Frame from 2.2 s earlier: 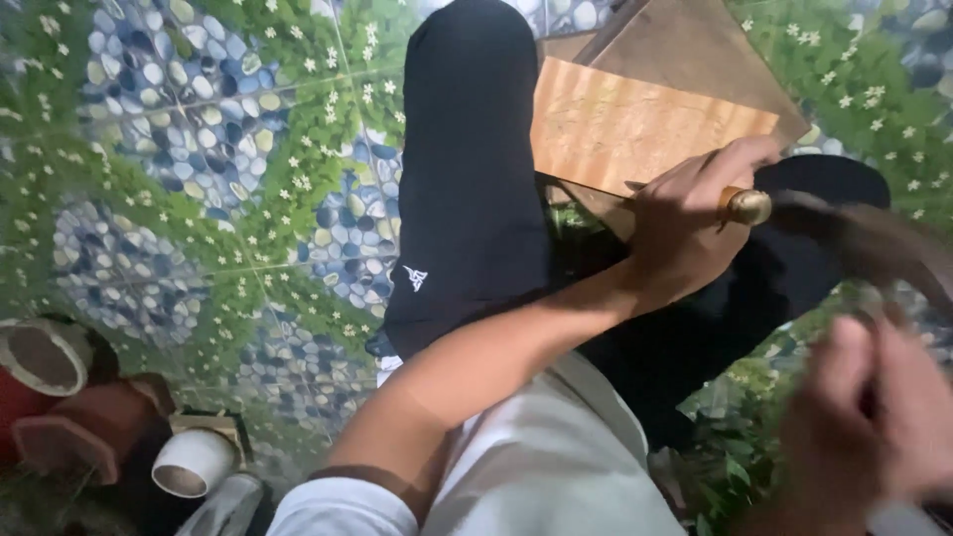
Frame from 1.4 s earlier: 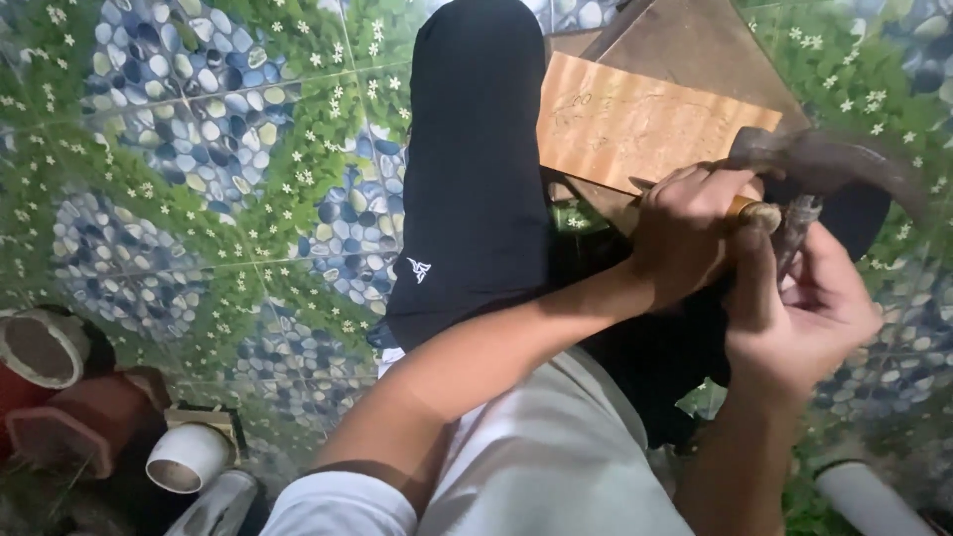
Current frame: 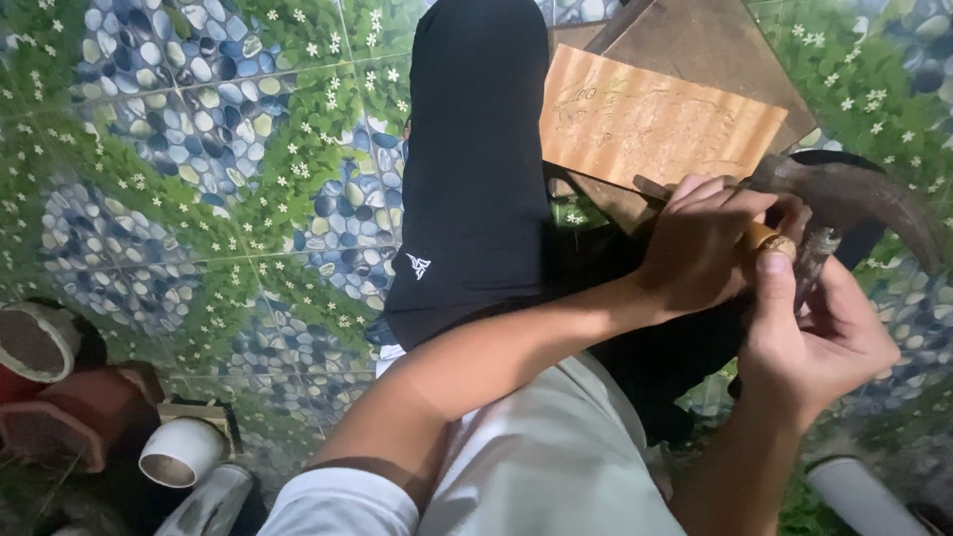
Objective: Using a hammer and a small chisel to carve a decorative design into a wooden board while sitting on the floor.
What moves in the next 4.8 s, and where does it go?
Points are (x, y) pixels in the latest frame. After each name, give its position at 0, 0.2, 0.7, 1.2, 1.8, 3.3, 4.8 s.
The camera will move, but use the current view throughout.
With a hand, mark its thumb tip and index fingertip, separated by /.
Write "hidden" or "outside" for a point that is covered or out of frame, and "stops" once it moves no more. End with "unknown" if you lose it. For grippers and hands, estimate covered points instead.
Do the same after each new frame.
claw hammer: (826, 217) (827, 218) (828, 222) (828, 224) (828, 229) (901, 377) (823, 183)
small wooden-handled chisel: (755, 235) (757, 236) (760, 238) (761, 242) (755, 250) (736, 233) (759, 214)
left hand: (772, 249)/(780, 210) (775, 253)/(784, 211) (780, 252)/(773, 221) (785, 247)/(768, 236) (782, 276)/(768, 248) (777, 228)/(724, 246) (786, 219)/(777, 204)
right hand: (776, 255)/(794, 242) (777, 260)/(793, 244) (776, 257)/(789, 246) (775, 264)/(786, 255) (778, 265)/(783, 259) (813, 400)/(802, 377) (775, 234)/(802, 203)

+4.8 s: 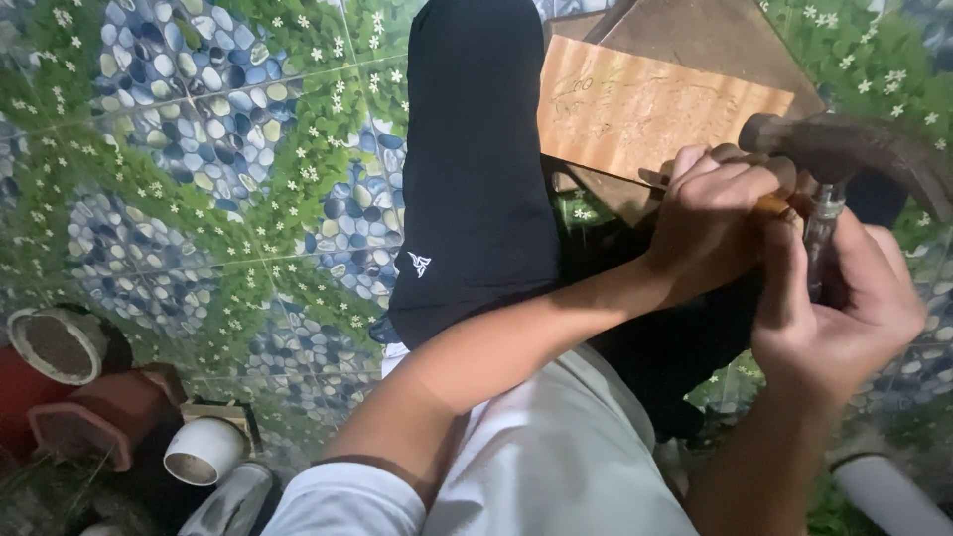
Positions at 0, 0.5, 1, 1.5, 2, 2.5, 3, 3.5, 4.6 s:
claw hammer: (832, 171) (829, 170) (830, 168) (828, 169) (828, 171) (829, 174) (824, 178) (823, 176) (910, 197)
small wooden-handled chisel: (765, 205) (766, 204) (768, 201) (766, 205) (768, 207) (770, 208) (771, 212) (770, 212) (768, 168)
left hand: (795, 209)/(784, 195) (795, 212)/(794, 186) (790, 207)/(788, 190) (793, 215)/(786, 191) (792, 219)/(794, 181) (786, 221)/(786, 197) (784, 220)/(766, 233) (786, 223)/(767, 233) (810, 130)/(775, 158)
right hand: (782, 227)/(809, 194) (787, 226)/(812, 192) (790, 225)/(811, 191) (787, 223)/(812, 189) (788, 229)/(813, 193) (792, 234)/(817, 199) (795, 239)/(817, 205) (796, 237)/(820, 204) (901, 286)/(874, 276)

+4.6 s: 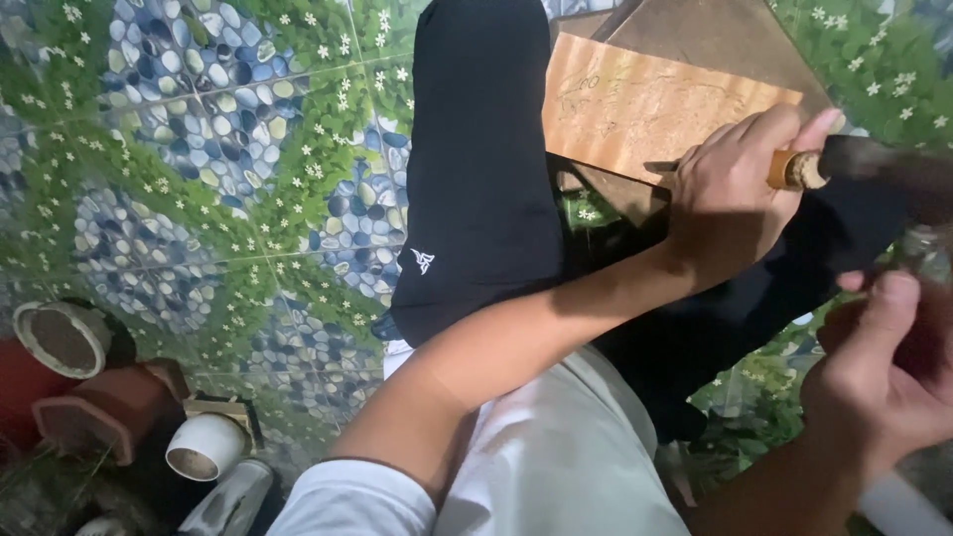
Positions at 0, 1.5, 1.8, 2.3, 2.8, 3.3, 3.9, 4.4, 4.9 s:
claw hammer: (923, 201) (936, 232) (933, 230) (933, 232) (931, 232) (927, 273) (934, 224) (890, 228) (911, 213)
small wooden-handled chisel: (779, 170) (773, 197) (770, 200) (772, 201) (773, 204) (756, 187) (762, 192) (753, 196) (763, 206)
left hand: (822, 131)/(786, 160) (832, 173)/(787, 193) (827, 164)/(782, 196) (832, 171)/(784, 202) (832, 173)/(795, 189) (812, 155)/(770, 186) (817, 157)/(773, 193) (814, 163)/(766, 200) (811, 193)/(788, 202)
right hand: (913, 291)/(885, 281) (923, 293)/(874, 293) (919, 293)/(873, 294) (914, 297)/(875, 296) (907, 297)/(865, 297) (919, 349)/(874, 337) (933, 364)/(920, 362) (875, 328)/(882, 292) (825, 276)/(860, 265)

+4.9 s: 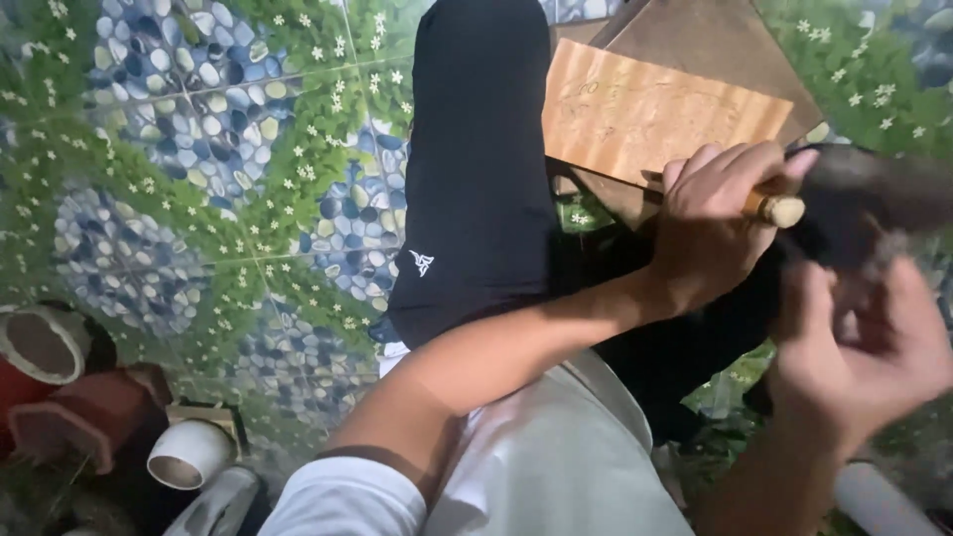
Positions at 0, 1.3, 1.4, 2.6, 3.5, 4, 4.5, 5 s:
claw hammer: (893, 211) (820, 213) (820, 215) (803, 225) (861, 210) (893, 276) (874, 292) (919, 283)
small wooden-handled chisel: (755, 204) (770, 234) (769, 234) (764, 248) (766, 233) (756, 234) (755, 232) (771, 253)
left hand: (800, 190)/(779, 200) (778, 233)/(766, 243) (774, 238)/(763, 245) (779, 237)/(781, 221) (788, 232)/(787, 233) (811, 207)/(768, 230) (801, 231)/(783, 220) (820, 227)/(786, 241)
right hand: (814, 273)/(846, 261) (793, 259)/(817, 232) (792, 261)/(821, 234) (781, 267)/(814, 233) (842, 284)/(882, 242) (858, 354)/(848, 337) (835, 379)/(839, 341) (855, 321)/(893, 287)

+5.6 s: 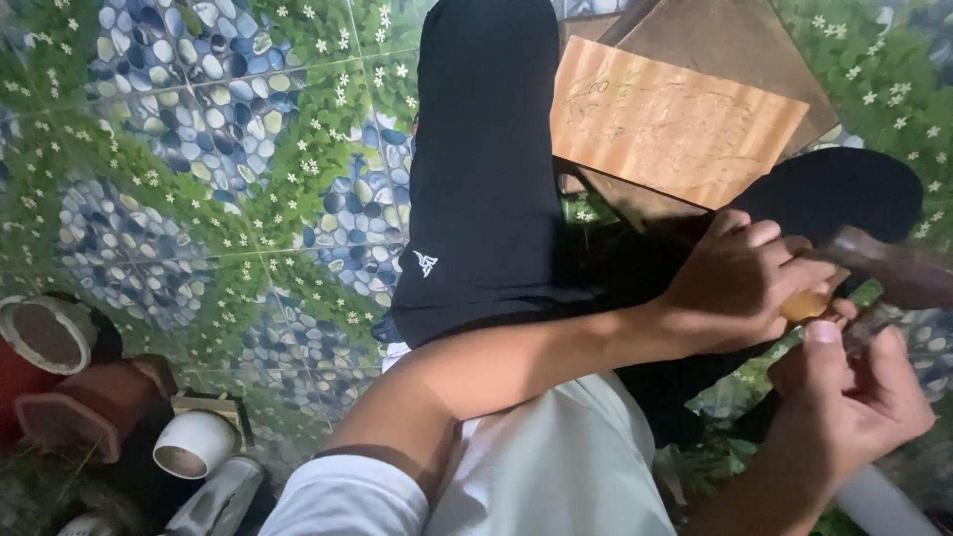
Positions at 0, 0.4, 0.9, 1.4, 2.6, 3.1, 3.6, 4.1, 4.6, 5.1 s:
claw hammer: (893, 286) (888, 269) (884, 257) (876, 241) (863, 223) (879, 251) (895, 278) (789, 268) outside (861, 296)
small wooden-handled chisel: (797, 304) (796, 309) (793, 279) (791, 262) (784, 251) (766, 242) (758, 234) (724, 231) (766, 240) (750, 229)
left hand: (806, 292)/(817, 271) (821, 289)/(828, 272) (802, 256)/(805, 246) (826, 269)/(800, 232) (816, 251)/(799, 227) (801, 221)/(774, 231) (800, 208)/(754, 229) (800, 230)/(775, 236) (814, 212)/(773, 222) (791, 194)/(765, 207)
right hand: (828, 327)/(830, 320) (820, 316)/(839, 289) (817, 303)/(841, 285) (818, 282)/(834, 268) (808, 268)/(828, 247) (924, 334)/(914, 312) (897, 383)/(834, 384) (811, 332)/(793, 339) (942, 466)/(872, 456) (854, 361)/(831, 366)

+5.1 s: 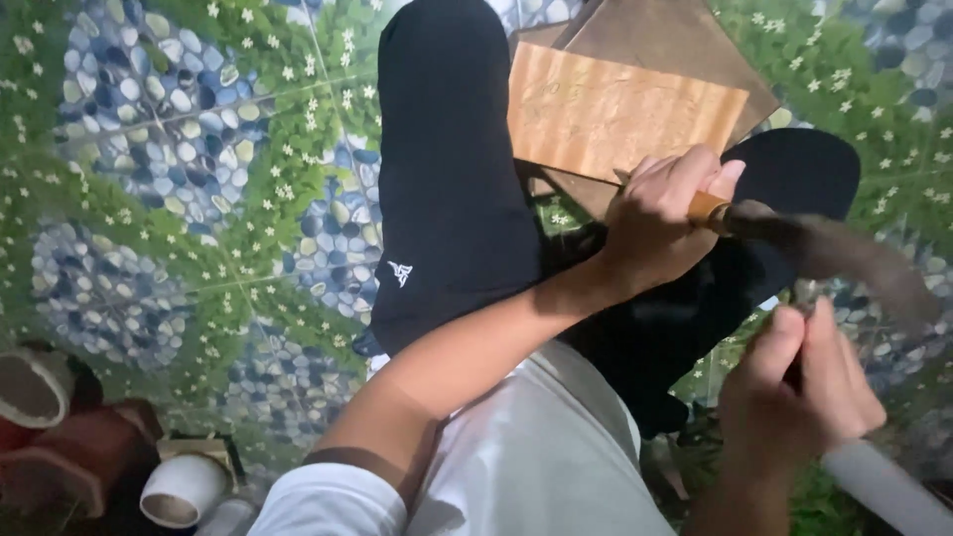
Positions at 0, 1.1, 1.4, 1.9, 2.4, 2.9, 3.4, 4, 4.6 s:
claw hammer: (816, 265) (791, 242) (792, 241) (788, 229) (791, 223) (830, 272) (886, 308) (772, 316) (795, 366)
small wooden-handled chisel: (701, 208) (736, 250) (739, 246) (737, 238) (736, 231) (735, 232) (741, 224) (709, 428) (672, 402)
left hand: (735, 172)/(713, 187) (739, 245)/(757, 211) (752, 245)/(766, 201) (753, 225)/(764, 181) (746, 220)/(755, 163) (766, 210)/(774, 159) (770, 188)/(777, 156) (732, 429)/(773, 396) (675, 401)/(716, 389)
right hand: (816, 328)/(795, 336) (750, 286)/(769, 268) (752, 282)/(782, 254) (750, 274)/(776, 249) (763, 272)/(777, 255) (815, 329)/(787, 334) (850, 363)/(816, 366) (749, 372)/(759, 337) (745, 389)/(785, 376)

